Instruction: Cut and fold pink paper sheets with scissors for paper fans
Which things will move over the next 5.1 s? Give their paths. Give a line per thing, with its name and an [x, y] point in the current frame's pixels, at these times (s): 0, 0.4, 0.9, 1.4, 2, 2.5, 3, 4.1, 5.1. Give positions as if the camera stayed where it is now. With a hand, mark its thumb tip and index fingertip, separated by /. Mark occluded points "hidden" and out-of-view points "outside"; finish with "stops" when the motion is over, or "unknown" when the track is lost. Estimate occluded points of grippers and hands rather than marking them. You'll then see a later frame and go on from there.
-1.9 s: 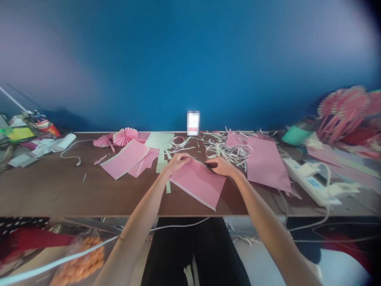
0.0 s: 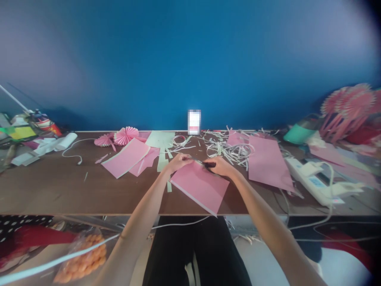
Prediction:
pink paper sheet with pale edge strips: [200, 186] [201, 185] [200, 184] [200, 183] [198, 180] [200, 180] [201, 179] [199, 184] [200, 178]
left hand: [194, 161]/[194, 163] [194, 161]/[195, 163] [193, 159]/[193, 162] [193, 159]/[192, 163] [192, 158]/[191, 155] [190, 155]/[191, 156] [189, 155]/[191, 155] [191, 156]/[193, 157] [188, 153]/[190, 153]

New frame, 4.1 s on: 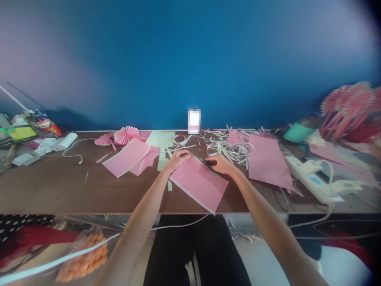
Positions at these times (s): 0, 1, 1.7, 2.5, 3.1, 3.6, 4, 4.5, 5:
pink paper sheet with pale edge strips: [199, 183] [200, 177] [200, 176] [194, 169] [194, 171] [193, 155] [205, 154] [202, 161] [201, 186]
black-handled scissors: [207, 162] [211, 161] [212, 161] [220, 160] [218, 161] [226, 147] [218, 150] [218, 150] [208, 158]
left hand: [190, 155]/[193, 156] [188, 152]/[190, 153] [193, 158]/[193, 159] [186, 152]/[187, 152] [187, 153]/[188, 153] [183, 148]/[185, 144] [207, 168]/[214, 159] [198, 152]/[200, 144] [205, 162]/[207, 163]
right hand: [207, 166]/[202, 162] [208, 165]/[205, 159] [210, 164]/[206, 158] [222, 164]/[214, 159] [223, 166]/[214, 163] [222, 148]/[222, 144] [213, 151]/[214, 147] [213, 156]/[216, 150] [211, 169]/[210, 159]

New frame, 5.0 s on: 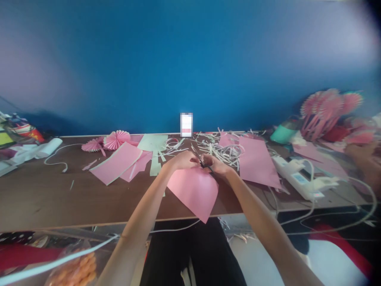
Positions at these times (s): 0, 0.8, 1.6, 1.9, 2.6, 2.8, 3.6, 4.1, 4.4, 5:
pink paper sheet with pale edge strips: [194, 190] [192, 184] [193, 164] [191, 153] [174, 142] [173, 142] [172, 142] stops
black-handled scissors: [201, 161] [204, 161] [213, 154] [215, 150] [207, 156] [208, 160] stops
left hand: [197, 165]/[199, 166] [190, 163]/[188, 165] [170, 145]/[171, 143] [180, 149]/[176, 145] [176, 150]/[172, 147] stops
right hand: [203, 171]/[202, 162] [202, 166]/[199, 155] [210, 159]/[206, 151] [210, 153]/[210, 145] [202, 158]/[201, 152] [202, 160]/[199, 156] [203, 162]/[199, 157] stops

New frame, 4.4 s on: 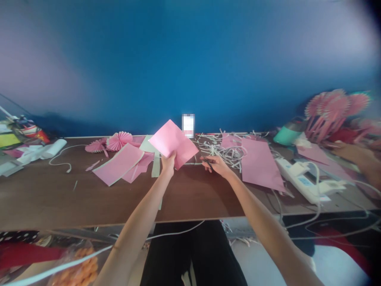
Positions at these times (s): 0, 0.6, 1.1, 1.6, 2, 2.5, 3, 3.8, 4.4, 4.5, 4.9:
pink paper sheet with pale edge strips: [173, 144] [172, 143] [172, 143] [183, 146] [189, 148] [185, 152] [191, 147] [197, 149] [178, 139] [190, 145] [197, 147]
black-handled scissors: [208, 161] [209, 162] [210, 162] [210, 157] [209, 156] [203, 160] [206, 157] [216, 150] [202, 158] [209, 155] [222, 150]
left hand: [176, 151]/[172, 149] [175, 151]/[172, 149] [175, 151]/[172, 148] [183, 153]/[180, 151] [179, 149]/[187, 149] [191, 160]/[189, 155] [195, 161]/[193, 158] [197, 167]/[194, 162] [190, 156]/[186, 151] [194, 163]/[191, 156] [196, 168]/[194, 159]
right hand: [203, 164]/[200, 159] [204, 164]/[201, 161] [205, 163]/[201, 161] [204, 160]/[206, 155] [204, 159]/[205, 154] [200, 163]/[200, 159] [202, 158]/[204, 154] [213, 149]/[217, 143] [199, 159]/[199, 155] [203, 155]/[206, 150] [219, 148]/[223, 146]

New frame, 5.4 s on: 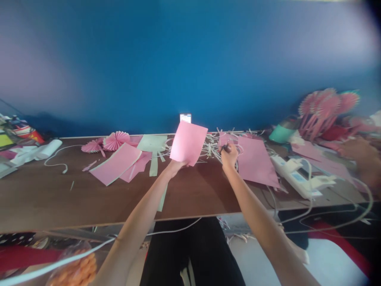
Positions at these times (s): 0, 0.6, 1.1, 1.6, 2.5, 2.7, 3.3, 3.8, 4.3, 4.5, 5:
pink paper sheet with pale edge strips: [189, 143] [168, 138] [161, 138] [159, 142] stops
black-handled scissors: [224, 149] [197, 157] [194, 160] stops
left hand: [191, 162]/[189, 156] [185, 152]/[184, 151] [183, 151]/[182, 150] stops
right hand: [220, 147]/[223, 145] [196, 161]/[196, 158] [194, 166]/[192, 162] stops

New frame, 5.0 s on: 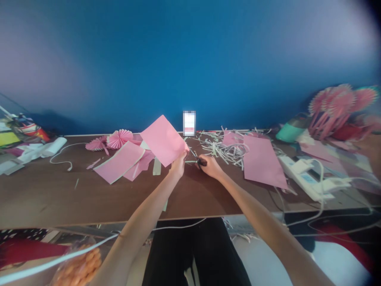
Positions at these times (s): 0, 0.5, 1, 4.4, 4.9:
pink paper sheet with pale edge strips: [164, 140] [164, 140] [165, 141] hidden [180, 140]
right hand: [198, 165]/[196, 163] [198, 165]/[197, 163] [198, 165]/[197, 163] [202, 160]/[200, 156] [203, 160]/[200, 155]

